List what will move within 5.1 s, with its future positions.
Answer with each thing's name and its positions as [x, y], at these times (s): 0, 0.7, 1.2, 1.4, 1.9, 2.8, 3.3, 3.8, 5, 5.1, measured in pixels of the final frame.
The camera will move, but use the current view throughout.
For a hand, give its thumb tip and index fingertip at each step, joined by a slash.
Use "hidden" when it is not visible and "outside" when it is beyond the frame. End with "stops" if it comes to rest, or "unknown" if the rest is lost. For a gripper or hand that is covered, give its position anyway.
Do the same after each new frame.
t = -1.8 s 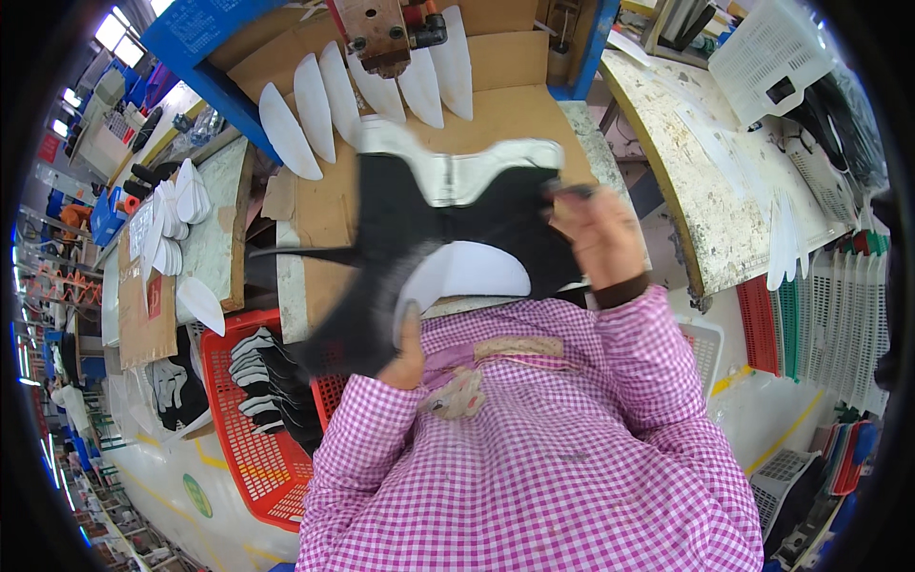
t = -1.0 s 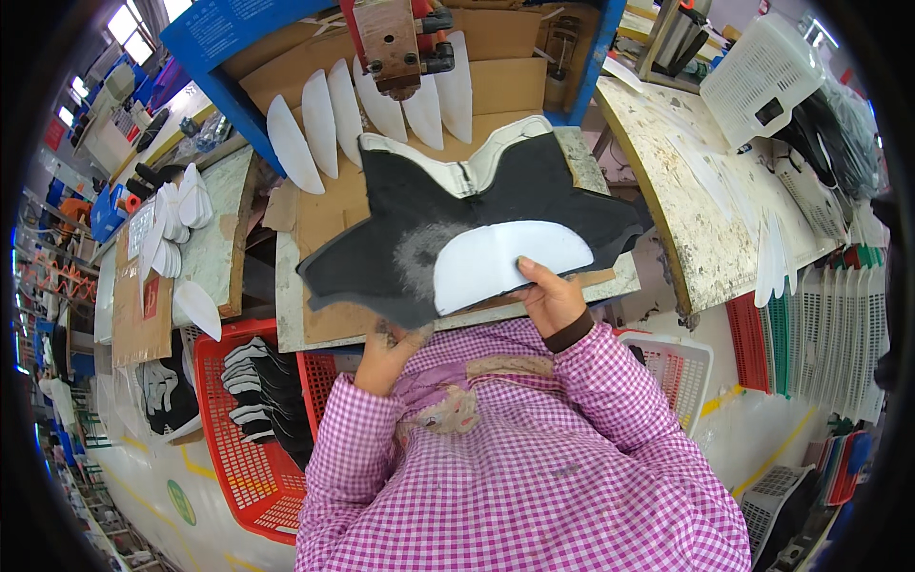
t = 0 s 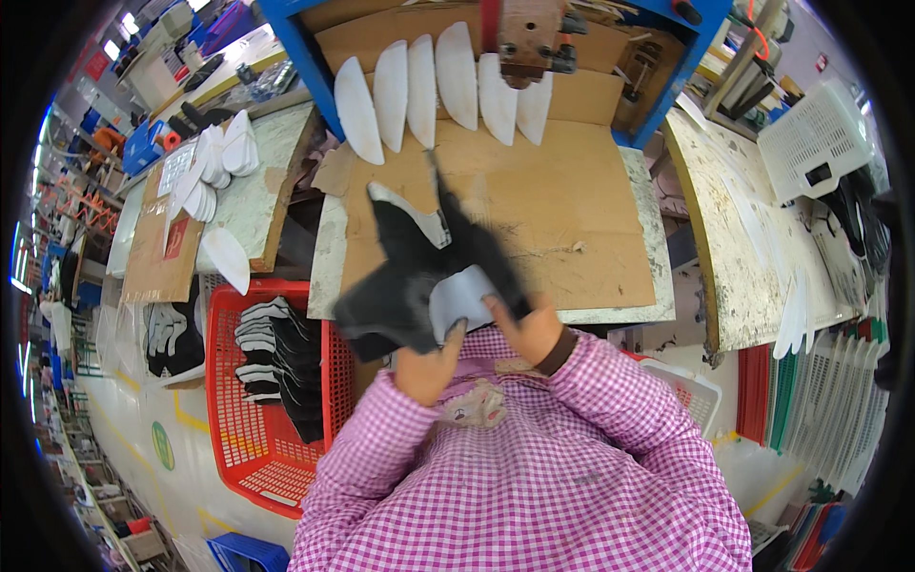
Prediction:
black shoe upper with white heel stiffener attached: [443, 272] [298, 402] [262, 428] [279, 421] hidden hidden hidden hidden hidden hidden
stack of black shoe uppers: hidden hidden hidden hidden [658, 433] [609, 425] [636, 448] [611, 427] [610, 415] [606, 406]
left hand: [460, 325]/[444, 296] [209, 468]/[195, 414] [287, 429]/[282, 426] [304, 414]/[298, 410] [242, 331]/[232, 321] [487, 263]/[506, 250] [494, 267]/[510, 260] [491, 272]/[502, 264] [480, 265]/[490, 263] [475, 268]/[484, 266]
right hand: [490, 309]/[489, 254] [355, 362]/[281, 358] [499, 319]/[465, 296] [539, 324]/[517, 300] [712, 387]/[720, 375] [652, 446]/[657, 439] [654, 480]/[668, 464] [626, 455]/[637, 451] [635, 432]/[646, 419] [631, 422]/[644, 416]

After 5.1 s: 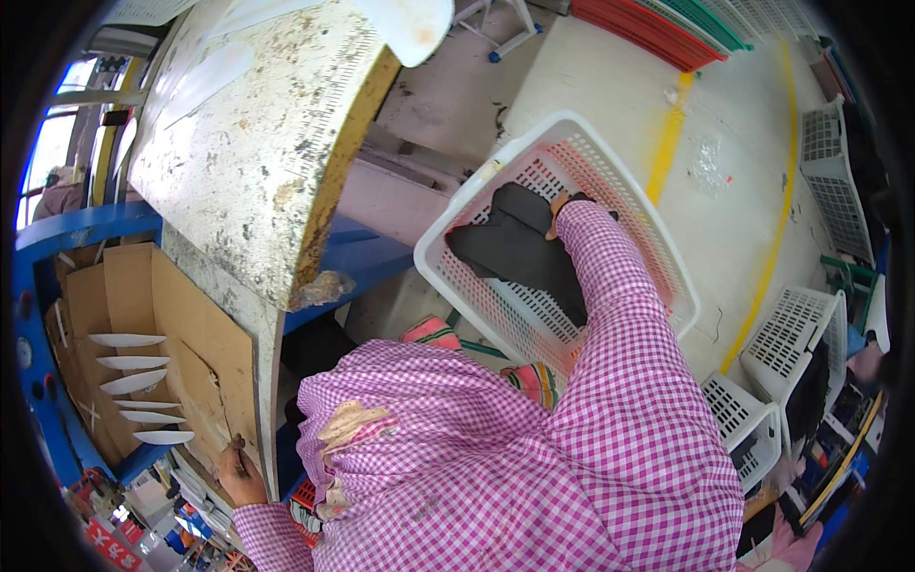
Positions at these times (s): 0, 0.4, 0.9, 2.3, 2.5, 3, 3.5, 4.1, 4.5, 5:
stack of black shoe uppers: [522, 246] [524, 253] [541, 281] [531, 274] [554, 267] [736, 352] outside [230, 510] [227, 510] [223, 515]
black shoe upper with white collar: hidden hidden hidden hidden hidden hidden hidden [214, 456] [235, 451] [228, 496]
left hand: [235, 453]/[236, 443] [232, 447]/[233, 435] [226, 442]/[225, 430] [241, 458]/[238, 447] [233, 461]/[229, 450] [222, 456]/[185, 426] outside [258, 547]/[237, 536] [291, 505]/[274, 490] outside/[277, 560]
right hand: [551, 238]/[564, 206] [548, 260]/[553, 228] [565, 291]/[575, 257] [552, 291]/[581, 246] [582, 291]/[614, 238] [745, 364]/[783, 247] [257, 484]/[184, 399] [255, 370]/[239, 329] [179, 374]/[137, 352] [201, 468]/[172, 450]

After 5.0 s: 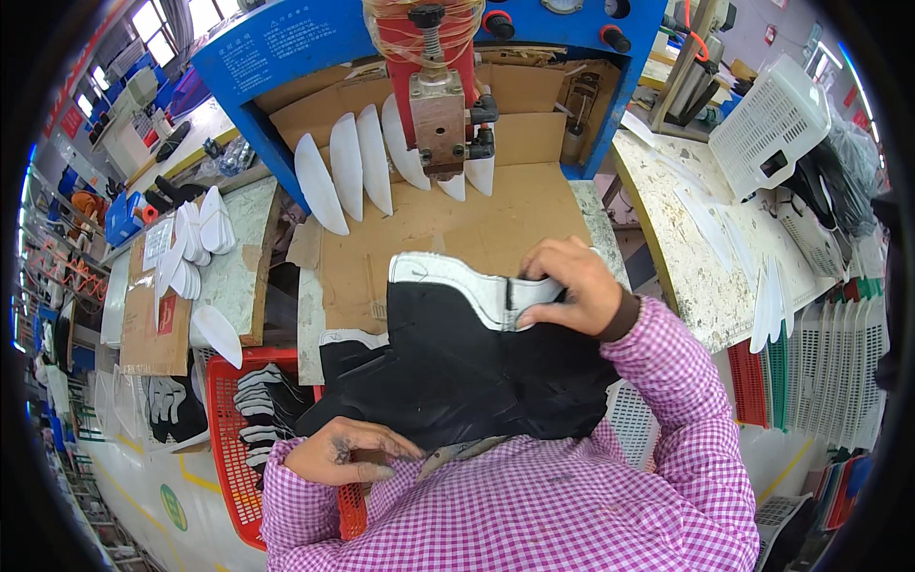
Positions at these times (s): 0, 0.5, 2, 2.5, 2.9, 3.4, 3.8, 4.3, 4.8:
black shoe upper with white collar: [493, 365] [453, 350] [351, 205] [454, 244] [446, 210] [452, 224] [505, 227] [382, 199] [421, 310]
left hand: [392, 479]/[411, 459] [421, 398]/[412, 357] [258, 281]/[258, 262] [362, 277]/[363, 256] [336, 225]/[343, 214] [349, 250]/[357, 236] [402, 262]/[402, 245] [286, 249]/[279, 231] [297, 352]/[300, 326]
right hand: [528, 325]/[539, 282] [462, 281]/[476, 251] [488, 178]/[481, 185] [621, 225]/[610, 221] [591, 212]/[583, 206] [606, 215]/[598, 207] [640, 214]/[630, 203] [542, 167]/[533, 165] [580, 313]/[563, 308]

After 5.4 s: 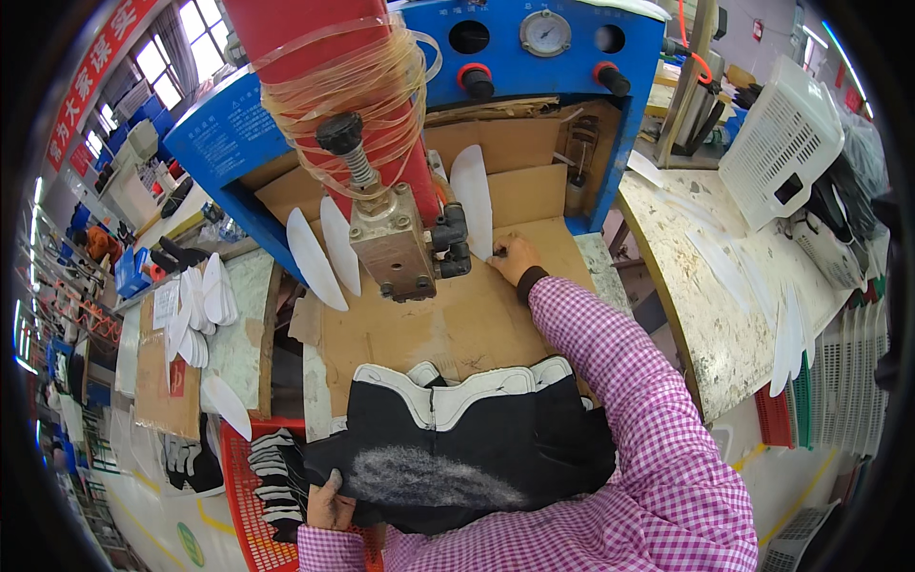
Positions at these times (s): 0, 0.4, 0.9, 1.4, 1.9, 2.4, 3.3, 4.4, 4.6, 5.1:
black shoe upper with white collar: [436, 458] [450, 480] [450, 480] [450, 480] [450, 480] [434, 464] [422, 447] [415, 439] [411, 431] [403, 419]
white half-moon heel stiffener: [472, 197] [543, 230] [466, 448] [435, 542] [434, 476] [479, 472] [373, 541] [371, 518] [372, 513] [381, 507]
left hand: [333, 470]/[331, 448] [252, 449]/[253, 436] [417, 393]/[436, 376] [433, 505]/[446, 422] [327, 439]/[363, 421] [384, 503]/[391, 501] [392, 466]/[402, 462] [415, 478]/[412, 436] [422, 469]/[414, 434] [419, 445]/[408, 432]
right hand: [490, 262]/[499, 248] [597, 240]/[601, 231] [584, 479]/[588, 475] [533, 480]/[529, 469] [558, 428]/[561, 418] [556, 431]/[566, 424] [485, 509]/[483, 505] [478, 505]/[479, 494] [463, 501]/[470, 489] [441, 489]/[437, 474]

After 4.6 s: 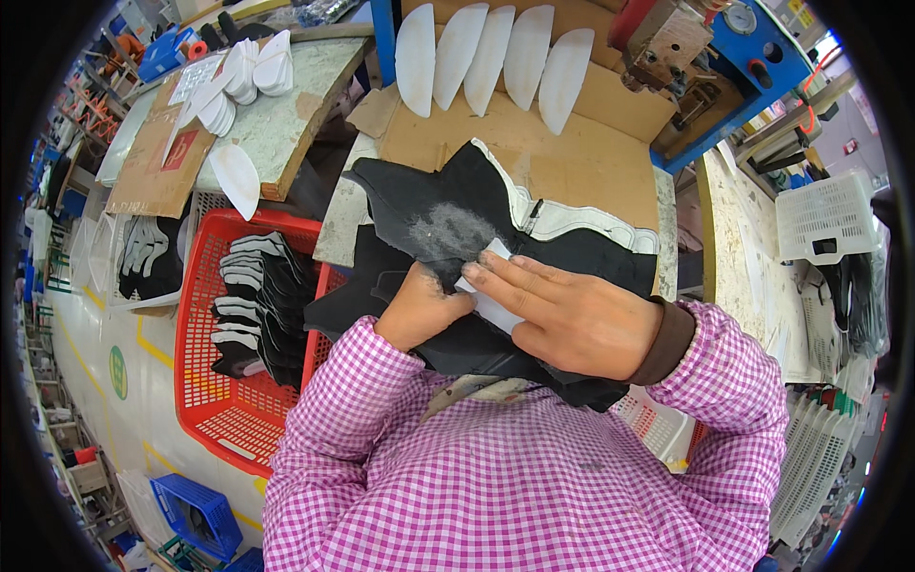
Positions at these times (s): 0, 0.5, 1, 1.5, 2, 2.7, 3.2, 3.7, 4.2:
black shoe upper with white collar: [486, 243] [483, 227] [483, 226] [518, 223] [511, 248] [520, 264] [527, 254] [479, 193] [572, 196]
white half-moon heel stiffener: [492, 290] [486, 294] [451, 257] [493, 262] [497, 282] [488, 288] [477, 295] [432, 238] [549, 230]
left hand: [473, 295]/[483, 250] [480, 267]/[470, 249] [403, 223]/[399, 207] [434, 246]/[435, 218] [450, 273]/[442, 255] [504, 327]/[512, 274] [422, 332]/[433, 298] [340, 267]/[327, 234] [464, 312]/[460, 284]
right hand: [531, 337]/[547, 323] [514, 314]/[512, 296] [611, 355]/[643, 254] [623, 292]/[617, 251] [629, 318]/[635, 275] [522, 341]/[508, 298] [556, 358]/[537, 337] [515, 405]/[498, 337] [574, 231]/[572, 207]

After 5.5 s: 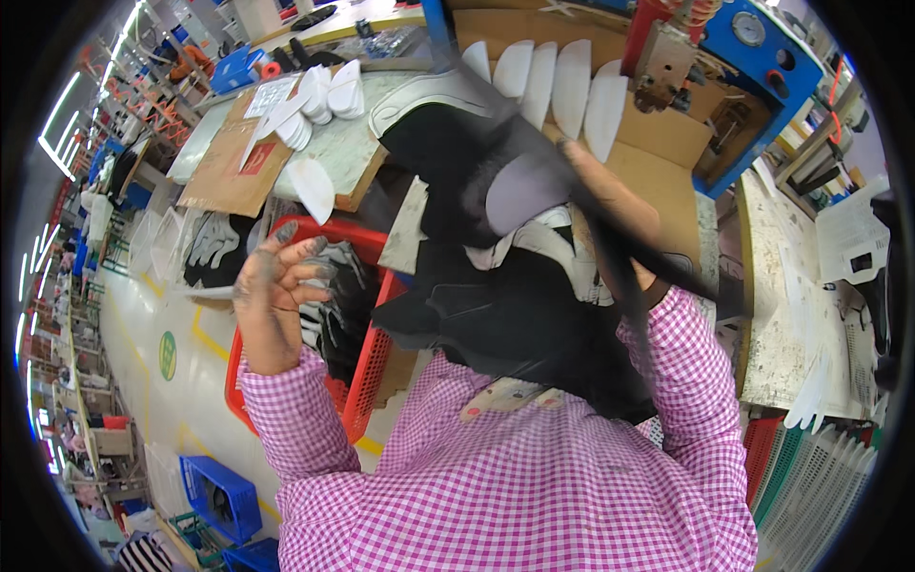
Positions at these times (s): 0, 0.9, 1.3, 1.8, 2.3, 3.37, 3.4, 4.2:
black shoe upper with white collar: [493, 164] [302, 357] [298, 351] [291, 347] stops
black shoe upper with white collar: [558, 336] [558, 336] [558, 336] [563, 348] [555, 266] [517, 156] [522, 163] [575, 161]
left hand: [258, 245]/[287, 231] [320, 367]/[309, 364] [293, 350]/[289, 354] [372, 261]/[368, 229] [504, 273]/[501, 234] [387, 155]/[396, 140] [386, 162]/[396, 148] [466, 98]/[479, 102]
right hand: [568, 210]/[558, 162] [555, 284]/[539, 235] [562, 295]/[583, 242] [654, 327]/[685, 298] [653, 226]/[674, 176] [663, 159]/[657, 148] [668, 169]/[663, 157] [698, 204]/[700, 190]

